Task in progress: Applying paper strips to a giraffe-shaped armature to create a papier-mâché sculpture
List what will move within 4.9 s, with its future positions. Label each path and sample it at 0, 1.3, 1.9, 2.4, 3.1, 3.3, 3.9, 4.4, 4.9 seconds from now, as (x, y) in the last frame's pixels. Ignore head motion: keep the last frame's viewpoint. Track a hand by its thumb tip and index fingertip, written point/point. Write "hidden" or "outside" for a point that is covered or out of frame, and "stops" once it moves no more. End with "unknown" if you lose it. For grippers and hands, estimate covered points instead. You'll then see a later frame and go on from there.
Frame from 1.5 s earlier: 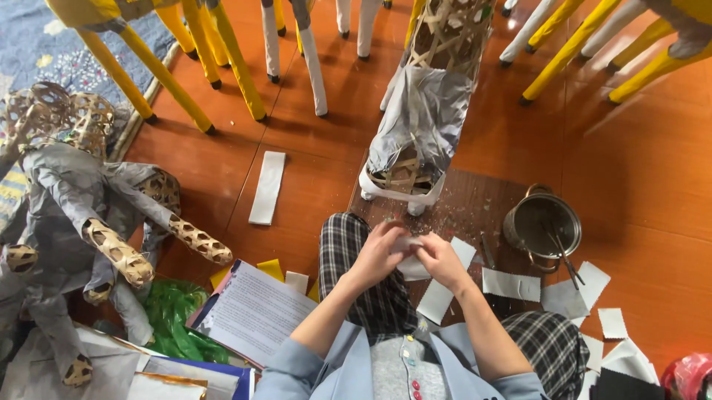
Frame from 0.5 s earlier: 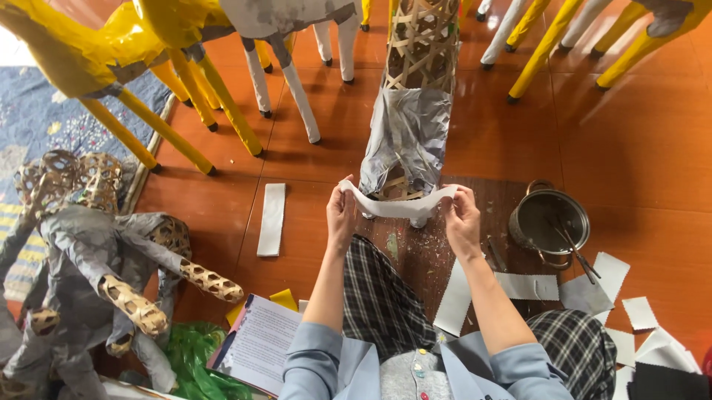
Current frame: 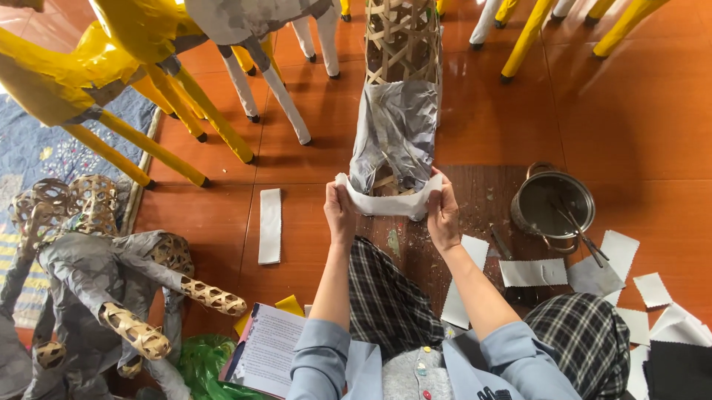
white paper strip: (463, 283) (463, 283) (463, 283) (463, 283) (444, 262) (450, 260) (447, 266) (447, 266) (448, 254)
left hand: (337, 185)/(346, 191) (356, 177)/(355, 162) (347, 195)/(350, 173) (353, 235)/(362, 233) (440, 276)/(442, 276) (442, 276)/(438, 267) (406, 231)/(401, 231) (409, 236)/(402, 220) (448, 290)/(457, 270)
right hand: (434, 191)/(427, 198) (429, 177)/(432, 154) (432, 163)/(441, 140) (451, 247)/(457, 230) (437, 295)/(437, 276) (446, 290)/(452, 277) (453, 296)/(450, 281) (459, 289)/(455, 280) (480, 271)/(479, 266)

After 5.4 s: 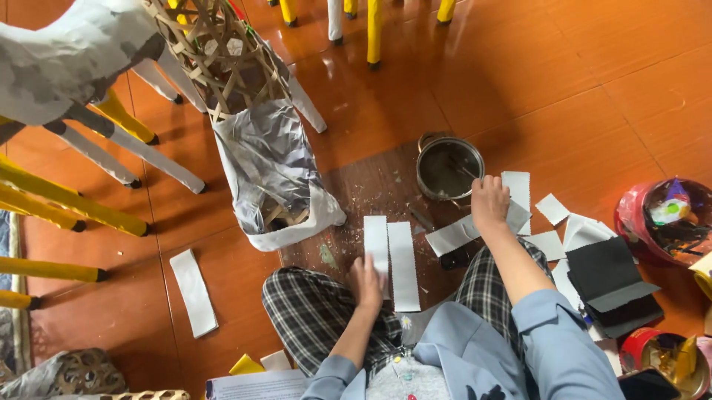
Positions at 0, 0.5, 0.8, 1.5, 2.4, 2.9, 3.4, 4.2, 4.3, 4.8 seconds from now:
white paper strip: (376, 249) (378, 252) (377, 252) (373, 252) (369, 247) (374, 248) (371, 249) (340, 268) (341, 269) (285, 237)
thin glue stick: (472, 176) (446, 200) (419, 222) (381, 236) (386, 246) (383, 225) (444, 199) stops
left hand: (386, 278)/(368, 253) (375, 267)/(364, 258) (375, 271)/(377, 263) (375, 277)/(374, 273) (370, 264)/(372, 266) (375, 267)/(376, 268) (374, 265)/(374, 268) (338, 282)/(331, 276) (329, 284)/(322, 279) (205, 282)/(220, 277)
right hand: (477, 189)/(476, 186) (456, 227)/(456, 216) (438, 225)/(431, 222) (406, 259)/(397, 247) (417, 280)/(405, 261) (399, 250)/(392, 241) (453, 223)/(448, 206) (348, 278)/(342, 273) (346, 281)/(337, 271) (323, 225)/(320, 229)

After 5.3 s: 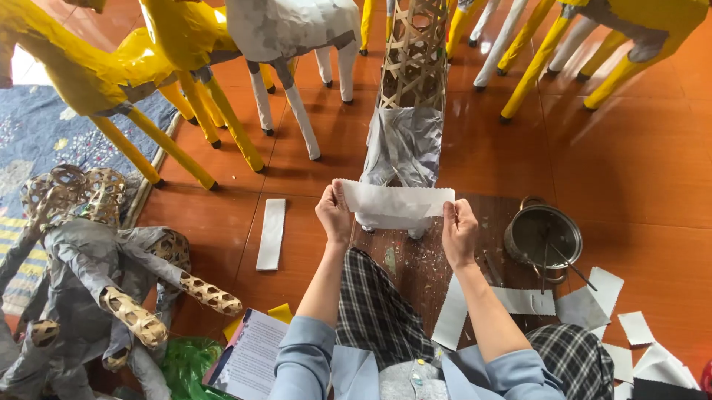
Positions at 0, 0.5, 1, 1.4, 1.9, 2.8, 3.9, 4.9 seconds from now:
white paper strip: (452, 313) (452, 313) (452, 313) (452, 313) (452, 313) (452, 313) (450, 254) (434, 271)
thin glue stick: (544, 264) (544, 264) (544, 264) (544, 264) (544, 264) (503, 264) (528, 265) (462, 306)
left hand: (336, 182)/(345, 199) (353, 173)/(357, 189) (358, 170)/(369, 168) (351, 180)/(359, 173) (364, 201)/(362, 181) (461, 328)/(445, 304) (457, 279)/(451, 263) (430, 290)/(426, 292)
right hand: (448, 201)/(446, 217) (436, 193)/(431, 207) (435, 183)/(435, 169) (439, 186)/(440, 168) (422, 215)/(434, 184) (494, 278)/(500, 288) (527, 283)/(518, 277) (480, 338)/(472, 330)

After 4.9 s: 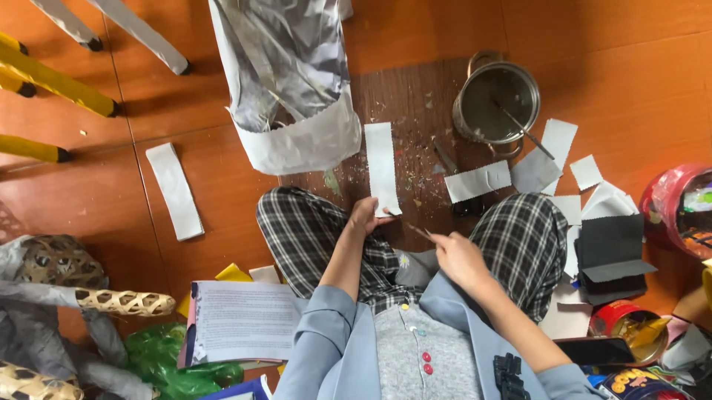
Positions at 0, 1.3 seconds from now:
thin glue stick: (414, 228) (414, 145)
left hand: (379, 198)/(376, 198) (375, 220)/(386, 207)
right hand: (438, 247)/(429, 239) (431, 172)/(425, 154)

